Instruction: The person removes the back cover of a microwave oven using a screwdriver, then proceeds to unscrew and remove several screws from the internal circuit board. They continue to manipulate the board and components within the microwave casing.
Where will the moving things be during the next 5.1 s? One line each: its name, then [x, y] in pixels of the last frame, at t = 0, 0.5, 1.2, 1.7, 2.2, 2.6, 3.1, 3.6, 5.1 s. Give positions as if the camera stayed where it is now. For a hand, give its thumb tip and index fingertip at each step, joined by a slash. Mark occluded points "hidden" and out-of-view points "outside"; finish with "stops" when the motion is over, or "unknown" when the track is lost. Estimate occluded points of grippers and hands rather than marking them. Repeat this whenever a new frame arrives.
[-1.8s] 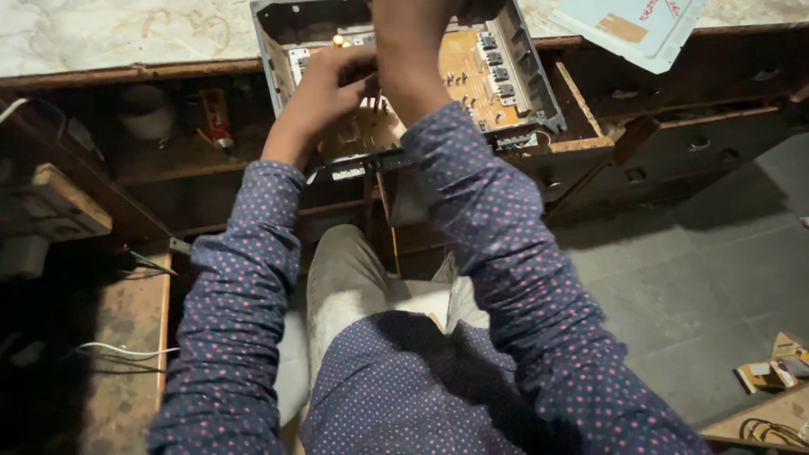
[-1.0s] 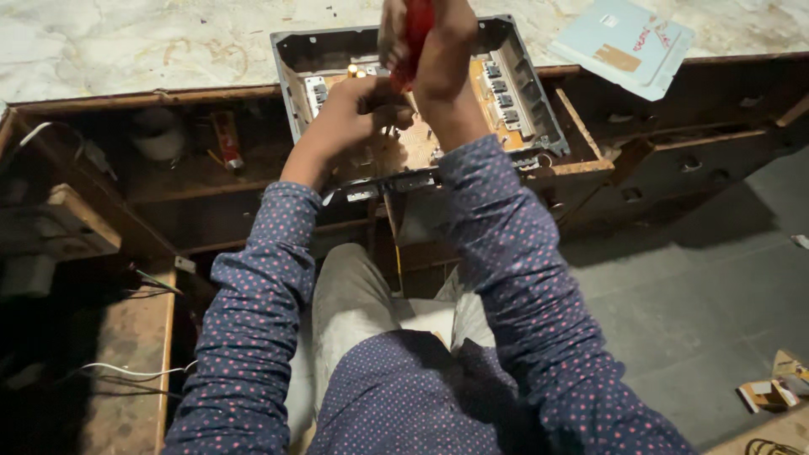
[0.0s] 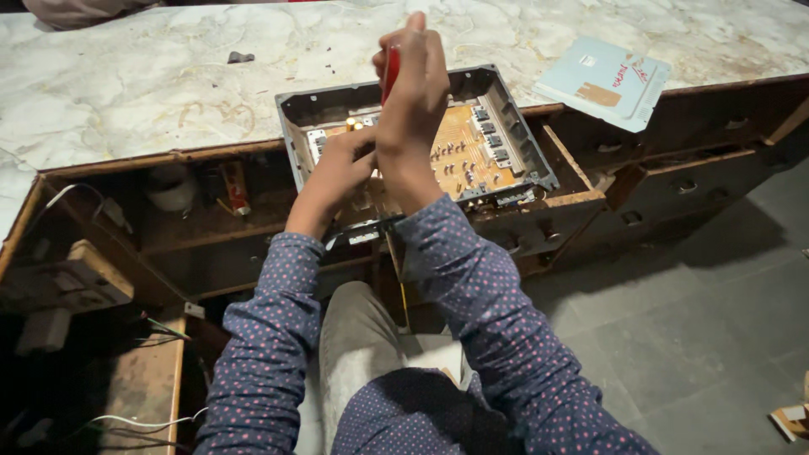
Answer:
red-handled screwdriver: [389, 78] [397, 85] [396, 73] [396, 112] [407, 102] [407, 102] [409, 100] [393, 101] [428, 133]
left hand: [383, 153]/[391, 130] [396, 147]/[396, 134] [381, 140]/[384, 122] [385, 144]/[384, 128] [380, 175]/[389, 138] [382, 179]/[390, 150] [380, 180]/[390, 150] [381, 176]/[382, 153] [382, 183]/[386, 150]
right hand: [424, 32]/[386, 56] [438, 29]/[401, 48] [396, 87]/[388, 83] [376, 139]/[390, 126] [390, 134]/[395, 126] [389, 140]/[401, 127] [389, 138]/[401, 129] [383, 144]/[394, 129] [404, 158]/[413, 152]

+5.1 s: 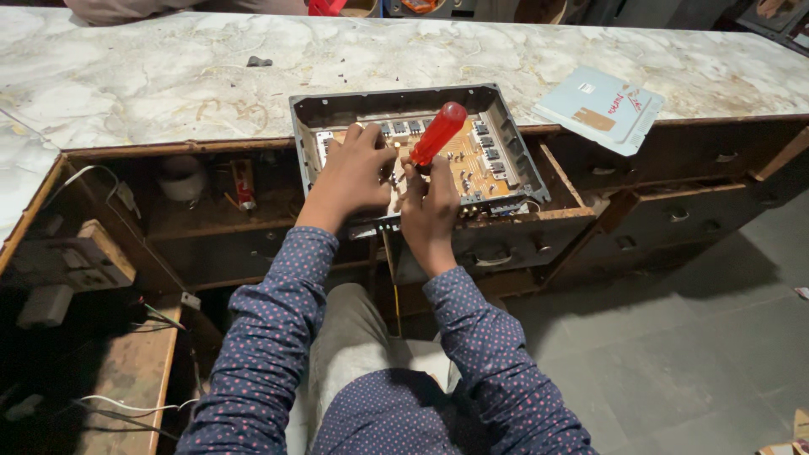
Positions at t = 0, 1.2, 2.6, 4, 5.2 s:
red-handled screwdriver: [431, 144] [460, 151] [444, 148] [601, 111] [575, 138]
left hand: [384, 190]/[391, 159] [370, 86]/[368, 80] [366, 50]/[367, 45] [485, 192]/[496, 159] [475, 204]/[503, 184]
right hand: [407, 166]/[416, 161] [416, 166]/[426, 160] [407, 175]/[419, 170] [561, 123]/[567, 121] [538, 156]/[543, 160]

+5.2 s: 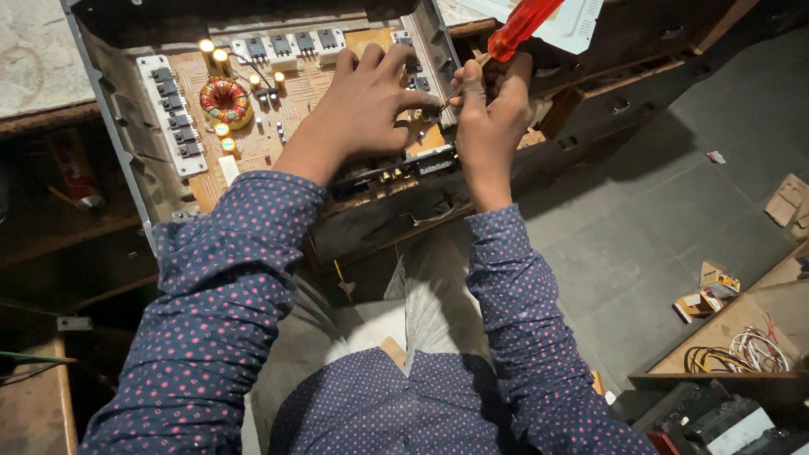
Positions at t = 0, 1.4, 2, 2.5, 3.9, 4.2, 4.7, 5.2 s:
red-handled screwdriver: [516, 30] [492, 43] [473, 38] [481, 44] hidden [475, 44] [477, 30] [504, 31]
left hand: [402, 135]/[433, 104] [419, 183]/[417, 159] [418, 100]/[425, 79] [424, 109]/[434, 87] [423, 121]/[431, 85] [446, 94]/[440, 80] [436, 91]/[451, 69] [446, 86]/[453, 70]
right hand: [471, 63]/[477, 67] [464, 55]/[489, 47] [447, 64]/[466, 53] [444, 67]/[467, 23] unknown

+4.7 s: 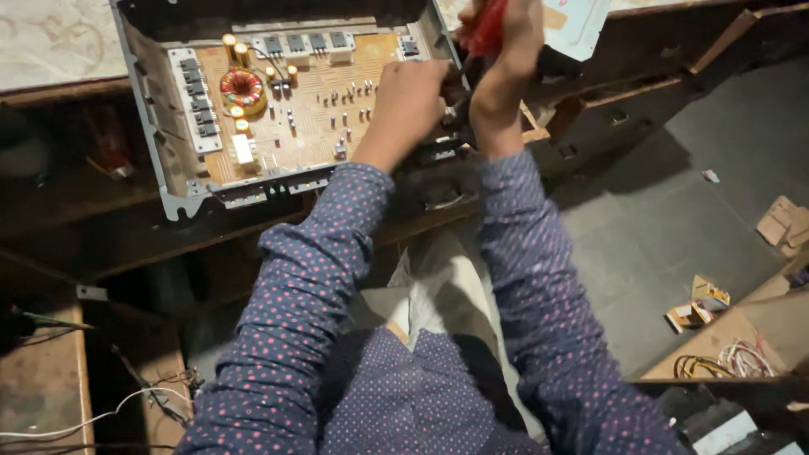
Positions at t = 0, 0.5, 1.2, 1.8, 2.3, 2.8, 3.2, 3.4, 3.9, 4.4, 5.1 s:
red-handled screwdriver: [482, 35] [508, 38] [527, 31] [512, 29] [536, 55] [524, 35] [544, 43] [557, 51] [554, 53] [564, 76] [538, 77]
left hand: [439, 94]/[454, 74] [448, 89]/[457, 74] [452, 104]/[448, 82] [444, 102]/[441, 83] [442, 104]/[441, 86] [443, 99]/[441, 86] [441, 104]/[436, 91] [436, 99]/[435, 91] [436, 96]/[435, 89] [423, 63]/[419, 41] outside
right hand: outside/[489, 12] [462, 67]/[479, 71] [474, 68]/[479, 56] [461, 69]/[474, 67] [457, 74]/[467, 74] [464, 80]/[476, 56] [480, 74]/[485, 52] [490, 73]/[495, 55] [490, 74]/[493, 58] [497, 78]/[501, 62] [475, 94]/[476, 78]

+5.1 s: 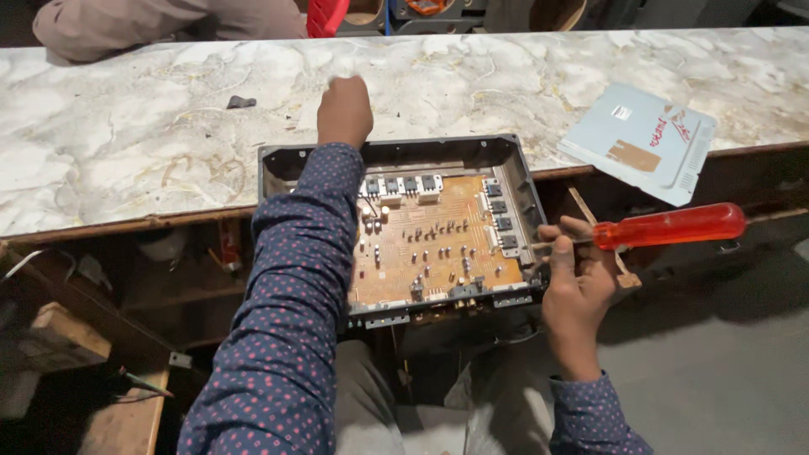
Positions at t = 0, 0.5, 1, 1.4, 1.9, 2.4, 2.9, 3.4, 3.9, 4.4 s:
red-handled screwdriver: [635, 231] [610, 134] [578, 124] [572, 124] [569, 116] [560, 108] [559, 94] [569, 89] [585, 73] [573, 96]
left hand: [356, 96]/[356, 88] [481, 189]/[491, 163] [471, 195]/[488, 181] [471, 196]/[493, 176] [479, 194]/[490, 174] [497, 182]/[498, 167] [506, 174]/[501, 168] [504, 175]/[505, 167] [509, 181]/[504, 168] [510, 182]/[509, 162]
right hand: [562, 239]/[563, 222] [542, 166]/[542, 161] [525, 155]/[527, 148] [526, 156]/[525, 148] [522, 152]/[532, 143] [513, 147]/[533, 144] [545, 97]/[581, 87] [615, 43]/[580, 68] [635, 42]/[585, 73] [638, 43]/[585, 90]

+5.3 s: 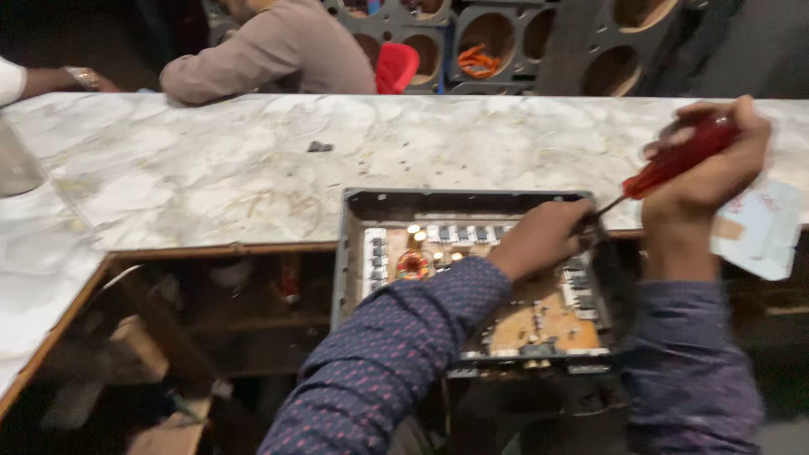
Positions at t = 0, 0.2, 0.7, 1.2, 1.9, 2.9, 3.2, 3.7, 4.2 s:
red-handled screwdriver: [657, 173] [649, 174] [625, 152] [670, 171] [649, 169] [654, 161] [664, 155] [684, 153] [715, 220]
left hand: [587, 236]/[592, 216] [580, 232]/[591, 211] [567, 229]/[586, 201] [591, 230]/[593, 215] [567, 233]/[578, 215] [587, 238]/[580, 222] [598, 236]/[589, 217] [587, 231]/[582, 217] [583, 210]/[587, 183]
right hand: [752, 116]/[689, 123] [755, 119]/[697, 125] [595, 155]/[611, 157] [614, 186]/[636, 188] [596, 200]/[618, 206] [597, 202]/[606, 195] [614, 198]/[621, 185] [624, 193]/[638, 182] [659, 183]/[671, 179]

